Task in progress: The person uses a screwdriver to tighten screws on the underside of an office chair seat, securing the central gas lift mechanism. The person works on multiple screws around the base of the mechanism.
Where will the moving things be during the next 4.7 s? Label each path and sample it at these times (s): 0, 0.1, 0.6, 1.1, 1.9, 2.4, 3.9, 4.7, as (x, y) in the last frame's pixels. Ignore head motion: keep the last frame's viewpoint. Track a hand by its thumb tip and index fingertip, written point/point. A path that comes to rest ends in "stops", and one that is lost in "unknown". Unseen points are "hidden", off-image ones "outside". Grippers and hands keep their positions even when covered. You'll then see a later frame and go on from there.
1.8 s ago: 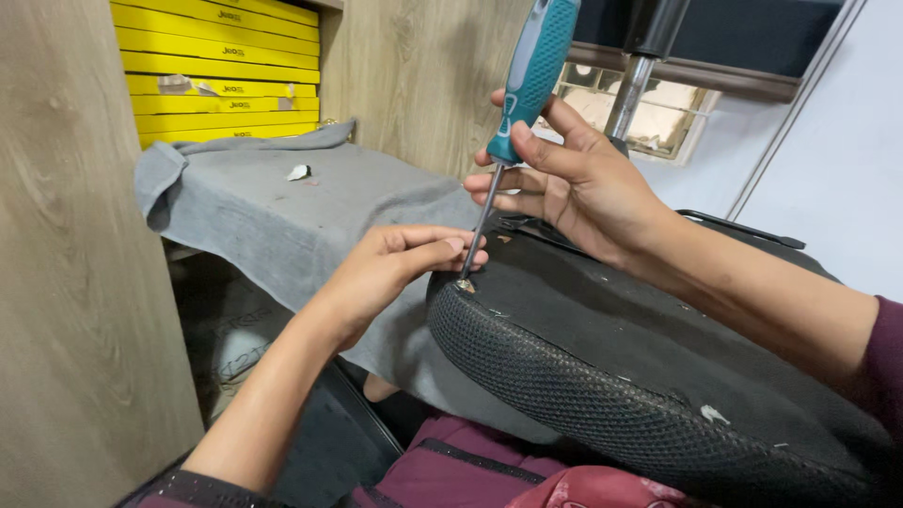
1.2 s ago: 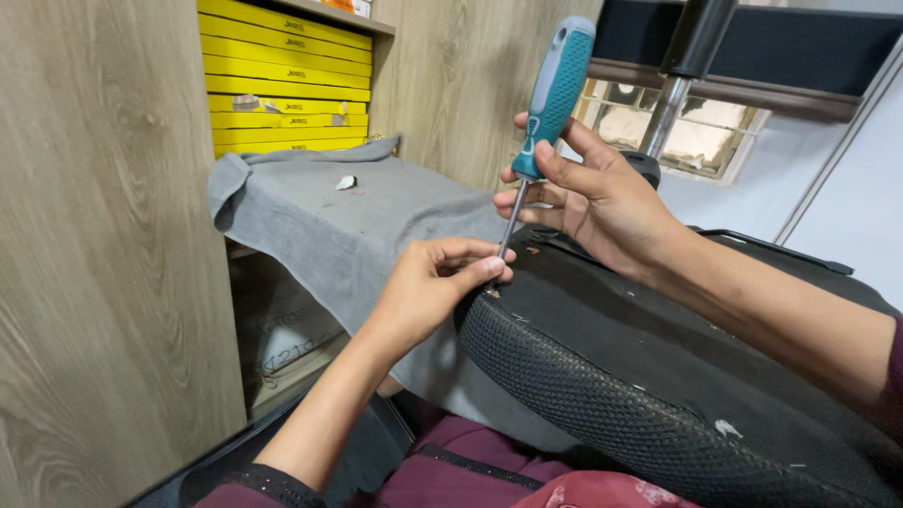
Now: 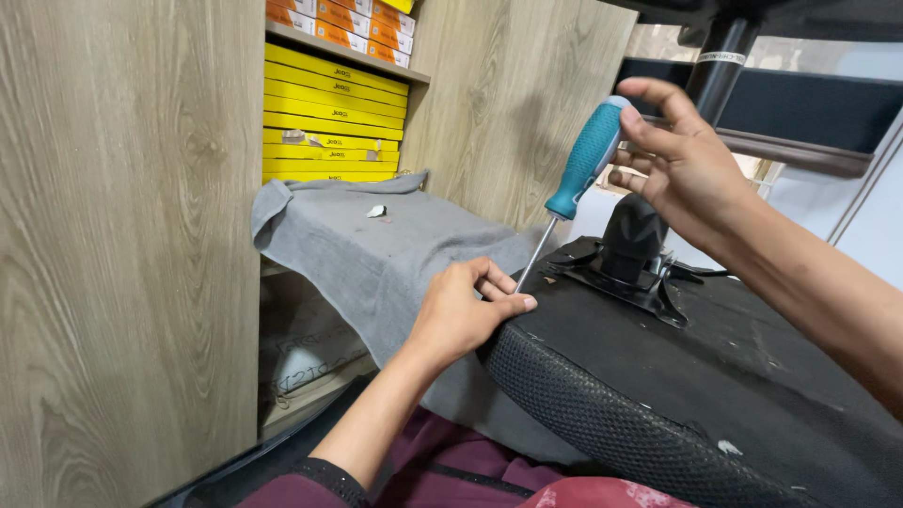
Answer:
right hand: (625, 108)/(611, 92) (625, 110)/(613, 94) (629, 112)/(612, 95) (624, 118)/(622, 120) (607, 163)/(569, 90) (610, 118)/(619, 94) (632, 102)/(618, 97) (637, 115)/(618, 91)

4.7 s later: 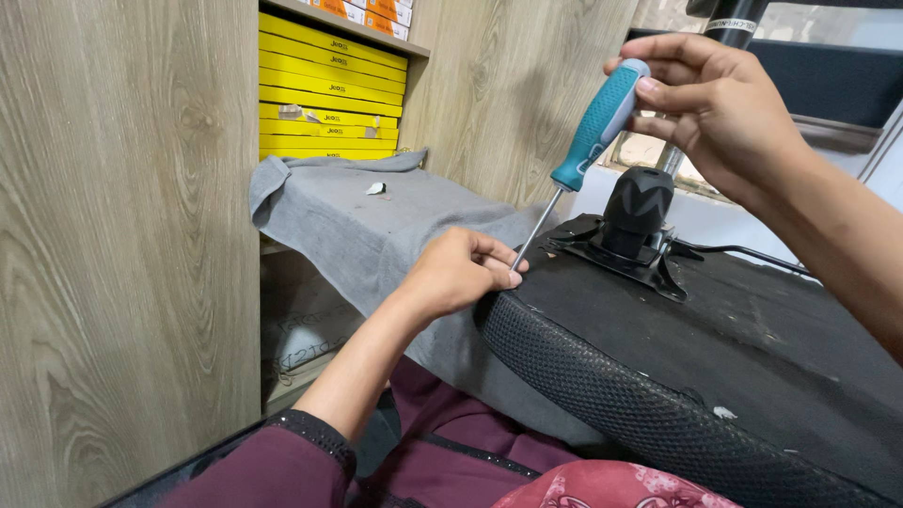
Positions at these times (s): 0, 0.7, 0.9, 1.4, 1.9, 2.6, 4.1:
right hand: (647, 82)/(627, 57) (635, 78)/(621, 43) (643, 64)/(627, 47) (645, 73)/(624, 56) (649, 76)/(618, 53) (665, 86)/(626, 52) (650, 71)/(638, 57)

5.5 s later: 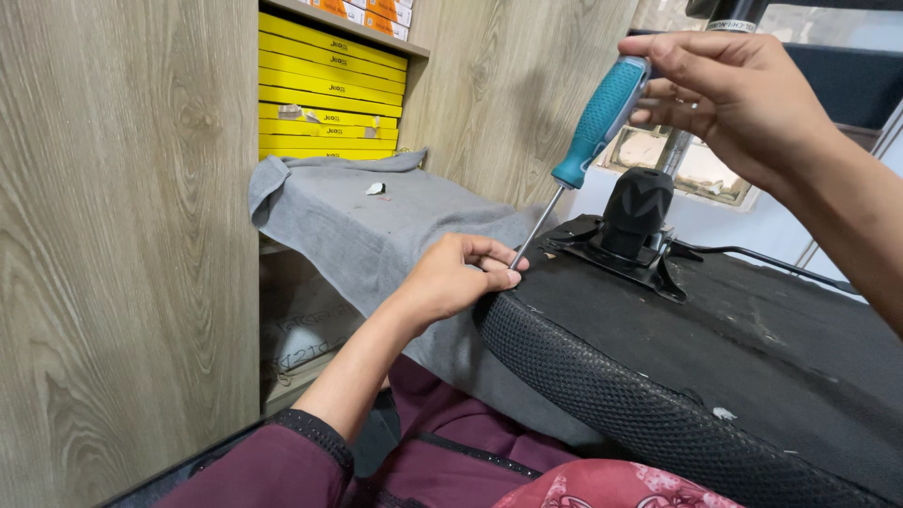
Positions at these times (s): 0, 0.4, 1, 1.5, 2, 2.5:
right hand: (658, 57)/(629, 54) (652, 69)/(631, 55) (644, 85)/(636, 60) (643, 88)/(620, 50) (642, 77)/(636, 53) (644, 92)/(627, 55)

